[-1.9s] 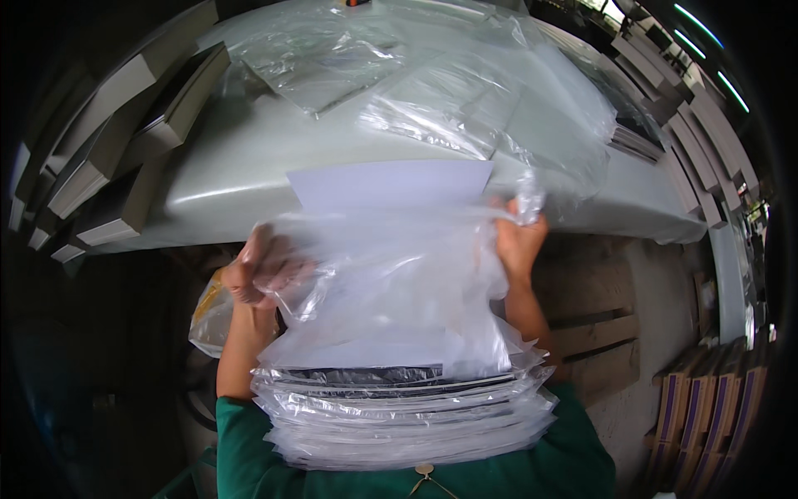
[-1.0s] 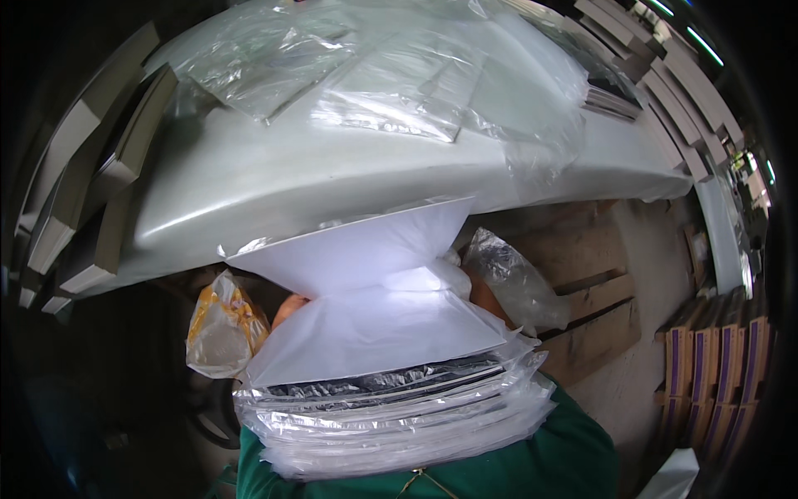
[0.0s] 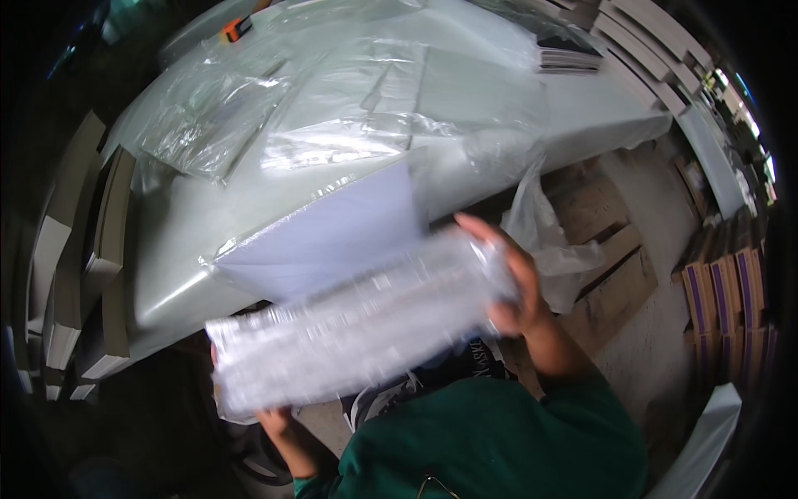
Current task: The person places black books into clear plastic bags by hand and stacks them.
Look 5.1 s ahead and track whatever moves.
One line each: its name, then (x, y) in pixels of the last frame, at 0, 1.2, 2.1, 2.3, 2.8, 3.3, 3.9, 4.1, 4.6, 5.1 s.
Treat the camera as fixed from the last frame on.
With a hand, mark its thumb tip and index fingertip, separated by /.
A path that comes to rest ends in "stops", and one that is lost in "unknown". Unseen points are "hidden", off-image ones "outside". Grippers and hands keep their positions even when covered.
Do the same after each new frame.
stack of plastic-bagged black books: (359, 324) (337, 221) (561, 37) (557, 48) (540, 28) stops
bunch of clear plastic bags: (539, 249) (392, 347) (601, 129) (603, 138) (588, 136) (623, 297) (611, 412) (613, 411) (648, 366) (627, 419)
left hand: (268, 389)/(239, 356) (352, 329)/(318, 300) (527, 5)/(523, 21) (535, 14)/(528, 27) outside/(491, 13) (567, 49)/(598, 49) (586, 65)/(608, 59) (556, 105)/(572, 84) (372, 130)/(367, 102) (476, 143)/(495, 127)
right hand: (478, 324)/(473, 221) (454, 322)/(449, 282) (630, 42)/(618, 42) (634, 60)/(620, 60) (639, 80)/(626, 85) (643, 314)/(635, 313) (631, 367)/(624, 356) (630, 378)/(623, 366) (648, 342)/(640, 328) (635, 388)/(627, 378)

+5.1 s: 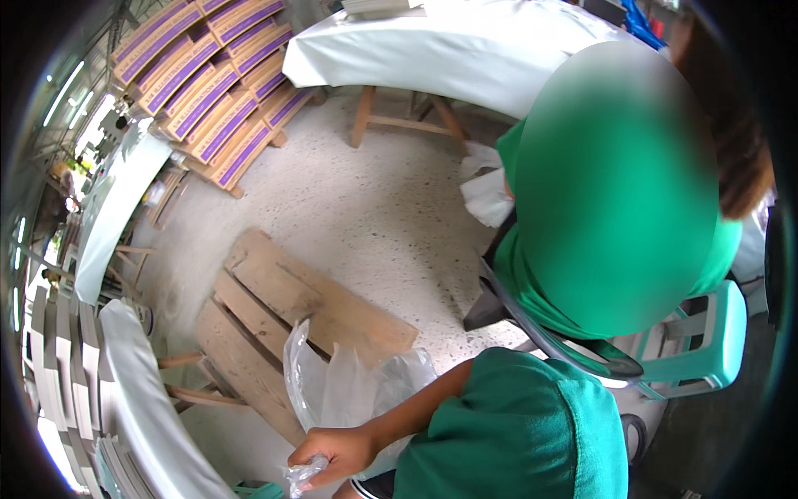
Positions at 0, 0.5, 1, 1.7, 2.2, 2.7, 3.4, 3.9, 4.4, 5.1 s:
bunch of clear plastic bags: (347, 393) (437, 421) outside outside hidden hidden hidden outside outside outside
right hand: (308, 489)/(308, 487) outside outside outside unknown

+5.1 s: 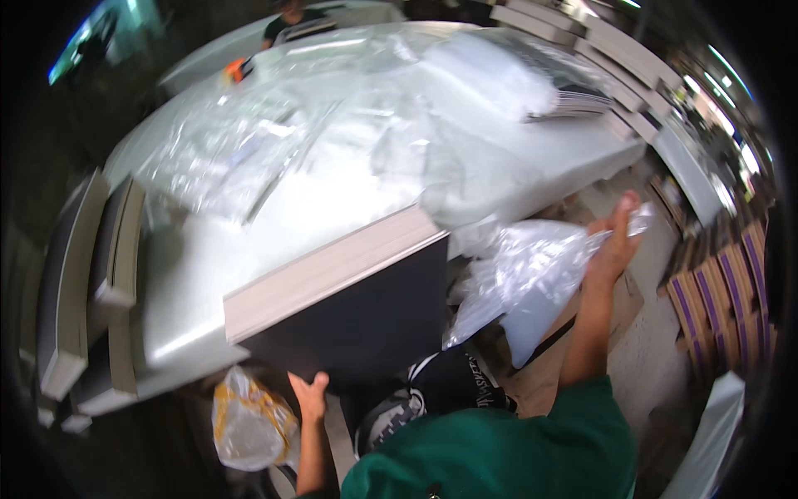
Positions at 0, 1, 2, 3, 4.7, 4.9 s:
bunch of clear plastic bags: (536, 272) hidden (481, 369) (393, 344) (410, 342) (417, 366)
stack of black books: (343, 306) (324, 302) (338, 292) stops
left hand: (324, 378)/(293, 353) (328, 361)/(317, 354) outside/(456, 468) (361, 347)/(361, 354) (364, 381)/(366, 378) (289, 356)/(315, 341)
right hand: (619, 205)/(616, 198) (412, 345)/(409, 317) (464, 334)/(429, 317) (384, 350)/(373, 340) (415, 337)/(407, 340) (425, 342)/(415, 347)

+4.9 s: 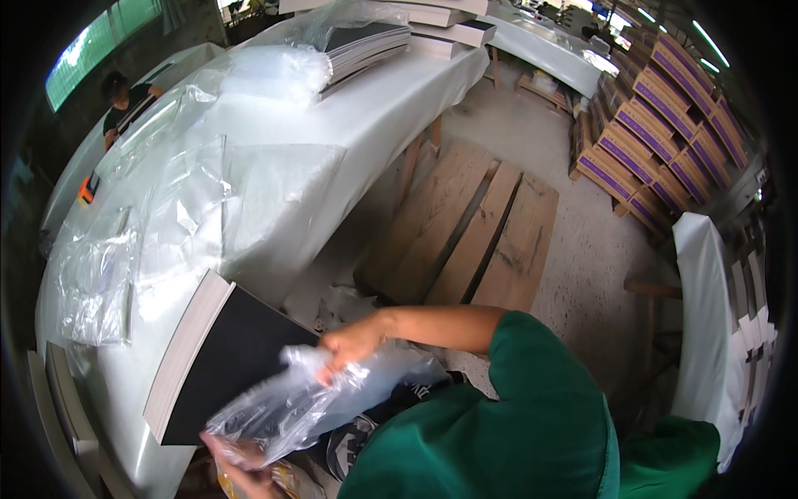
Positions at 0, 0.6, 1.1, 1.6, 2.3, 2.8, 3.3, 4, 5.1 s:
bunch of clear plastic bags: (330, 393) (356, 346) (336, 348) (366, 329) (400, 354) (371, 319) (303, 272) (301, 383) (300, 421)
thin black book with white reverse: hidden (236, 378) (243, 387) (299, 395) (374, 440) (395, 430) (335, 474) stops
clear plastic bag: (281, 412) (293, 405) (262, 409) (296, 396) (406, 466) (404, 434) (334, 483) stops
left hand: (223, 437)/(237, 412) (243, 475)/(255, 460) (224, 464)/(195, 455) (236, 451)/(244, 435) outside/(308, 495) (282, 440)/(279, 439) (258, 452)/(196, 436) (239, 436)/(253, 435) (337, 450)/(328, 418)
right hand: (318, 371)/(317, 376) (334, 302)/(298, 331) (312, 298)/(283, 288) (350, 301)/(331, 302) (392, 373)/(387, 371) (349, 292)/(351, 287) (297, 296)/(254, 268) (305, 350)/(297, 345) (286, 374)/(290, 399)

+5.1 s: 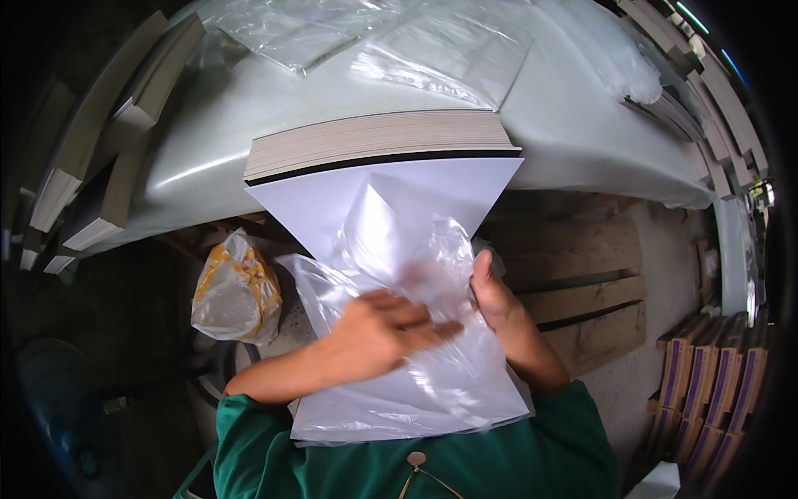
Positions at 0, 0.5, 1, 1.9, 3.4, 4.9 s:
bunch of clear plastic bags: (418, 299) (424, 297) (439, 283) (442, 280) (488, 290) (506, 253)
clear plastic bag: hidden hidden hidden hidden (383, 275) (412, 383)
left hand: (398, 347)/(430, 318) (392, 248)/(376, 225) (407, 251)/(399, 240) (399, 259)/(399, 262) (288, 249)/(318, 243) (324, 287)/(322, 288)
right hand: (466, 255)/(424, 271) (438, 233)/(424, 244) (432, 264)/(423, 256) (437, 252)/(431, 234) (500, 289)/(477, 277) (508, 234)/(488, 226)

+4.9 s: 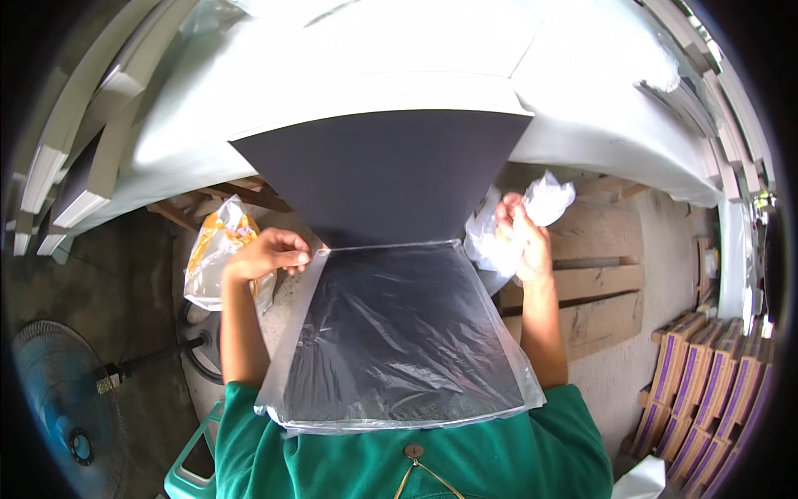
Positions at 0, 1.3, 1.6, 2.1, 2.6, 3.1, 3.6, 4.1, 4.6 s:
bunch of clear plastic bags: (511, 227) (426, 210) (429, 215) (433, 228) (458, 238) (452, 246) (449, 254) (486, 255) (536, 242)
clear plastic bag: hidden hidden hidden hidden hidden hidden hidden (456, 268) (393, 235)
left hand: (317, 255)/(315, 257) (382, 225)/(371, 232) (387, 220)/(381, 231) (366, 195)/(370, 209) (339, 171)/(347, 194) (374, 187)/(384, 201) (370, 198)/(386, 224) (325, 279)/(340, 270) (236, 297)/(265, 248)
right hand: (514, 207)/(493, 198) (421, 218)/(406, 209) (430, 218)/(414, 205) (442, 226)/(417, 203) (480, 233)/(477, 242) (478, 229)/(488, 236) (453, 257)/(443, 249) (554, 219)/(542, 237) (524, 199)/(532, 207)

